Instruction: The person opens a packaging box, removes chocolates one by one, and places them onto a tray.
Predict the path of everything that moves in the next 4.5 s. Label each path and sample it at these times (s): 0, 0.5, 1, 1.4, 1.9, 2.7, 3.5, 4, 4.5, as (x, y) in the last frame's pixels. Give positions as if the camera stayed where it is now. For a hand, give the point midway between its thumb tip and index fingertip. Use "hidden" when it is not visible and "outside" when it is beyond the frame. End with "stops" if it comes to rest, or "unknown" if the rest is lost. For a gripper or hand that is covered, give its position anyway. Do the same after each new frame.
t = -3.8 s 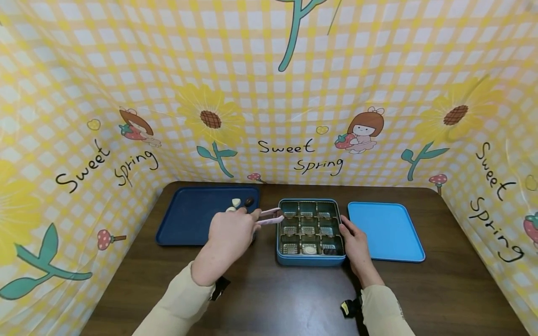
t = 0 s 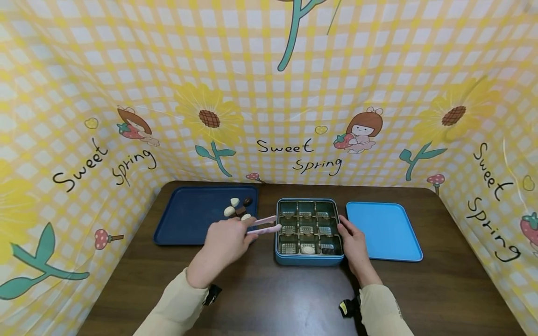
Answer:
pink tongs: (263, 226) (291, 239) (300, 243) (304, 246) (309, 249) (309, 248) (307, 242) (306, 235) (295, 225)
white oval chocolate: (308, 249) (308, 249) (308, 249) hidden hidden (310, 250) (311, 245) (311, 237) (302, 226)
left hand: (249, 228) (275, 237) (282, 240) (282, 245) (289, 245) (284, 250) (282, 245) (287, 237) (279, 226)

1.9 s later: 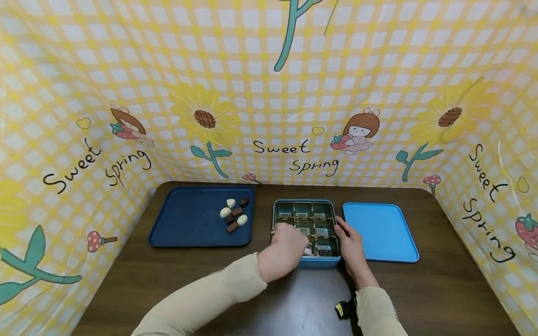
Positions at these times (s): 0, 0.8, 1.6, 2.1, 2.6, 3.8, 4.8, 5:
pink tongs: (306, 250) (306, 249) (303, 244) (302, 237) (291, 226) (236, 210) (213, 220) (213, 222)
white oval chocolate: hidden (307, 251) (308, 246) (307, 239) (299, 227) (246, 208) (222, 219) (221, 221)
left hand: (286, 247) (281, 251) (279, 247) (284, 238) (275, 228) (222, 214) (200, 223) (199, 226)

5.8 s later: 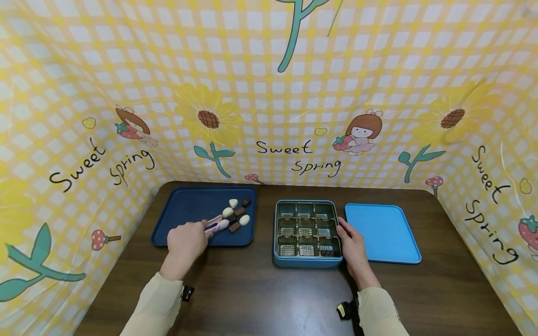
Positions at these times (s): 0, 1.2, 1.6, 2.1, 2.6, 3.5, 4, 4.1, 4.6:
pink tongs: (215, 225) (228, 211) (260, 204) (308, 222) (323, 243) hidden hidden hidden hidden
left hand: (201, 231) (214, 213) (245, 206) (291, 222) (303, 241) (317, 246) stops

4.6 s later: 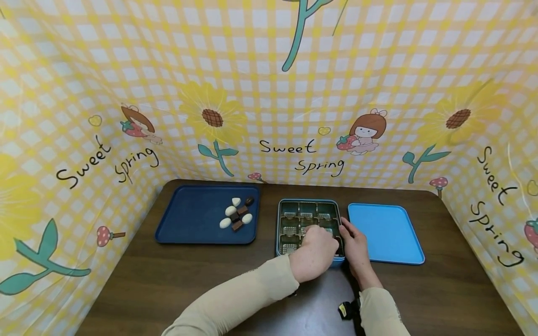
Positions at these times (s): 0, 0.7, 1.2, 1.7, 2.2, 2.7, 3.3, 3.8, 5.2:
pink tongs: hidden (336, 247) (336, 240) (328, 231) (307, 224) (286, 220) (259, 217) (242, 220) (238, 231)
dark rectangular chocolate: hidden (338, 243) (339, 238) (331, 229) (313, 221) (291, 217) (266, 214) (249, 216) (245, 228)
left hand: (317, 249) (318, 243) (314, 242) (303, 234) (286, 228) (266, 222) (243, 222) (227, 224) (224, 234)

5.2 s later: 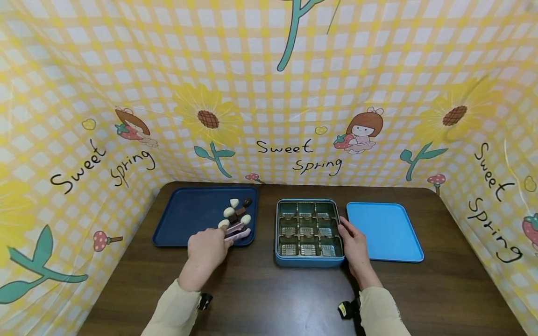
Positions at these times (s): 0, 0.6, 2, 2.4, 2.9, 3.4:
pink tongs: (236, 232) (240, 227) (234, 261) (235, 264) stops
left hand: (222, 235) (225, 229) (220, 265) (220, 267) stops
right hand: (330, 219) (330, 220) (330, 220) (337, 219) (347, 225) (354, 230)

